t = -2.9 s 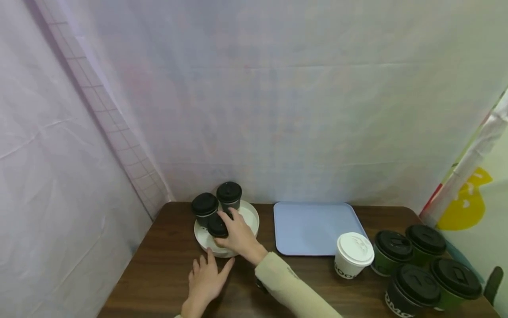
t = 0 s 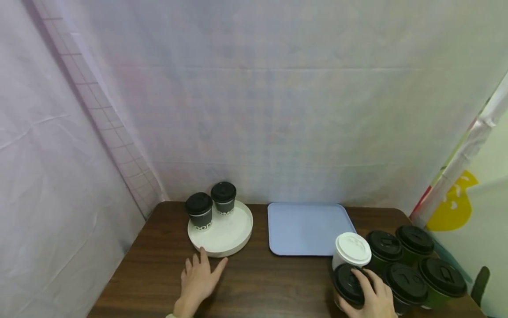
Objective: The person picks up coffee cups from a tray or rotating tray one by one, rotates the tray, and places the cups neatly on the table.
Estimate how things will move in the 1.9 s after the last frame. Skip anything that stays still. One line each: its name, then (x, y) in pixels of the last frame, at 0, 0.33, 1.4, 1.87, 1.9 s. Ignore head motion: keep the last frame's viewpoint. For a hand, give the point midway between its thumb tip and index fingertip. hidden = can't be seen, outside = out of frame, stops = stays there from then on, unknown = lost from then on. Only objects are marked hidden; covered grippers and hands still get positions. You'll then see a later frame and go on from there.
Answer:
brown coffee cup with black lid: (348, 287) (358, 291) stops
left hand: (211, 252) (212, 252) (193, 237) stops
right hand: (341, 280) (351, 283) (232, 232) (195, 210) (194, 209)

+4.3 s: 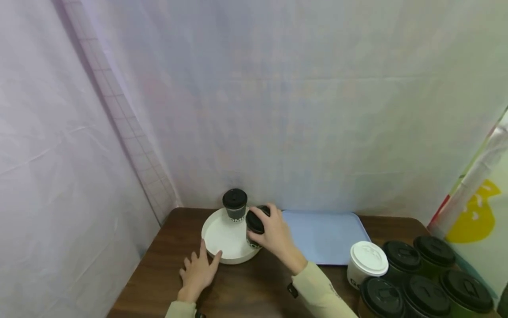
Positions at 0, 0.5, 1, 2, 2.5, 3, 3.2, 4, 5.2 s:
dark grey coffee cup with black lid: (257, 226) (286, 239) (307, 258) (321, 262) (320, 262) (327, 263) stops
dark grey coffee cup with black lid: (235, 205) (235, 205) (235, 205) (235, 205) (235, 205) (235, 205) (235, 205) (235, 205) (213, 229)
right hand: (247, 219) (275, 231) (296, 247) (312, 252) (313, 252) (285, 238) (271, 232) (256, 229) (222, 223)

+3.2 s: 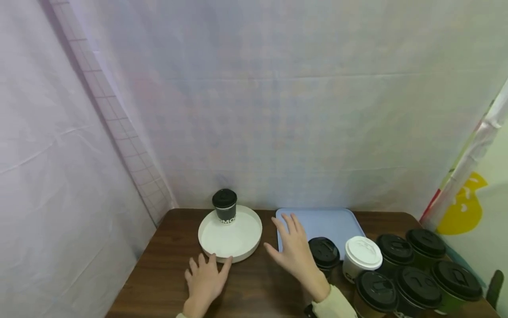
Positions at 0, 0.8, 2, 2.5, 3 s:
dark grey coffee cup with black lid: (225, 206) (225, 206) (209, 228) (213, 233) (214, 232)
left hand: (221, 255) (204, 235) (251, 258) unknown
right hand: (267, 230) (253, 228) (219, 222) (209, 228) (208, 230)

